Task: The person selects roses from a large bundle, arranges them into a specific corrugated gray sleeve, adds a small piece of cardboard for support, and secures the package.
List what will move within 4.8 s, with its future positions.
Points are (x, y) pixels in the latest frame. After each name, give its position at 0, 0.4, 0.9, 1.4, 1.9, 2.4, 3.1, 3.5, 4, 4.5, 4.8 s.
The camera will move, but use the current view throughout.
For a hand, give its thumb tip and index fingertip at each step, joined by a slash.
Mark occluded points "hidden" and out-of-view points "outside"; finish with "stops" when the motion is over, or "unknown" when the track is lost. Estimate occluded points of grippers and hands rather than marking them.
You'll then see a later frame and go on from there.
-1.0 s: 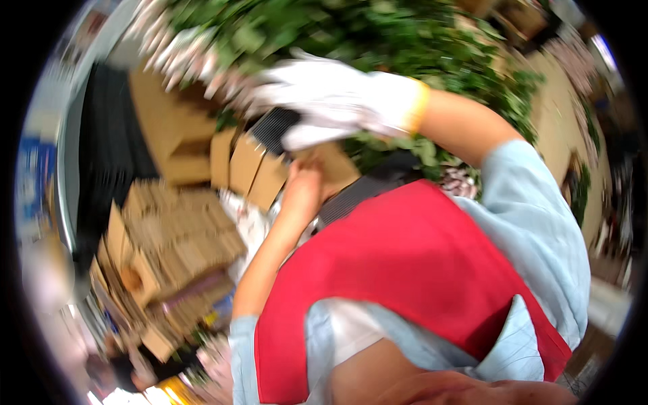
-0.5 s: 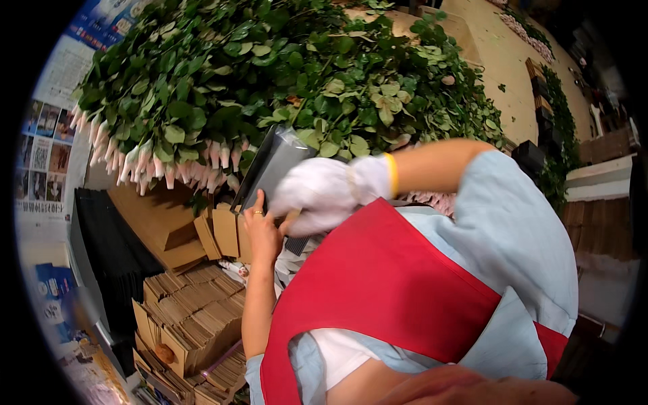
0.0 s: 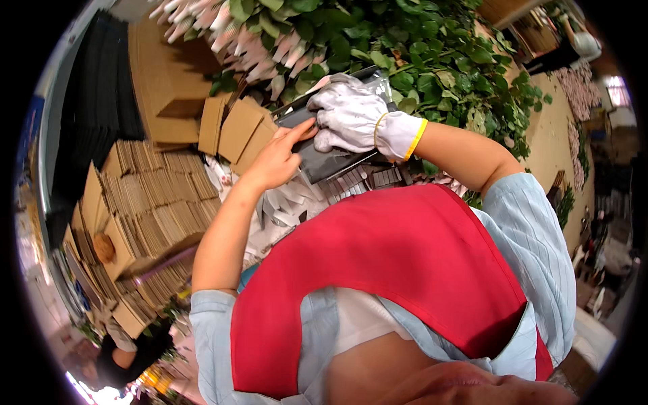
rose bouquet in gray corrugated sleeve: (332, 130) (345, 118) (334, 128) (333, 123) (337, 125) (334, 127) (330, 130) (330, 128) (338, 122) (320, 112) (339, 121)
gray metal plier stapler: hidden hidden (257, 217) (257, 252) (296, 179) (294, 172) (308, 193) (259, 143) (232, 135) (337, 106) (415, 104)
left hand: (299, 155)/(314, 121) (338, 149)/(340, 127) (273, 169)/(265, 165) (271, 259)/(254, 259) (292, 211)/(286, 167) (301, 198)/(289, 174) (298, 210)/(298, 188) (262, 147)/(261, 125) (243, 155)/(225, 138) (356, 125)/(341, 105) (352, 128)/(352, 98)
right hand: (328, 140)/(326, 122) (455, 94)/(450, 68) (312, 158)/(294, 122) (309, 140)/(309, 123) (311, 144)/(313, 128) (312, 128)/(308, 119) (312, 125)/(310, 115) (316, 132)/(312, 122) (311, 124)/(299, 114) (356, 114)/(337, 83) (449, 109)/(416, 89)

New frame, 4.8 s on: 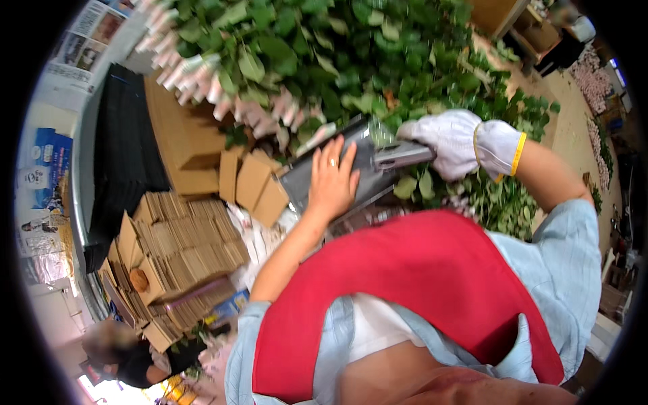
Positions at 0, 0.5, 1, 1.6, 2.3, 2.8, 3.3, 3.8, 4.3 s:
gray metal plier stapler: (403, 156) (398, 148) (357, 217) (297, 225) (265, 250) stops
pile of white paper strips: (261, 238) (261, 238) (273, 271) (264, 315) (265, 331) (265, 331) hidden hidden hidden
left hand: (356, 174)/(353, 146) (353, 170)/(356, 149) (303, 273)/(292, 261) (281, 259)/(271, 251) (291, 304)/(284, 301) (245, 281)/(252, 277) (358, 177)/(375, 160) (360, 120)/(350, 115) (294, 280)/(293, 293)
right hand: (446, 152)/(412, 134) (427, 152)/(419, 138) (366, 213)/(360, 219) (311, 241)/(320, 223) (252, 285)/(252, 275) (291, 274)/(301, 278) (401, 224)/(385, 216) (396, 184)/(397, 188) (377, 222)/(392, 216)

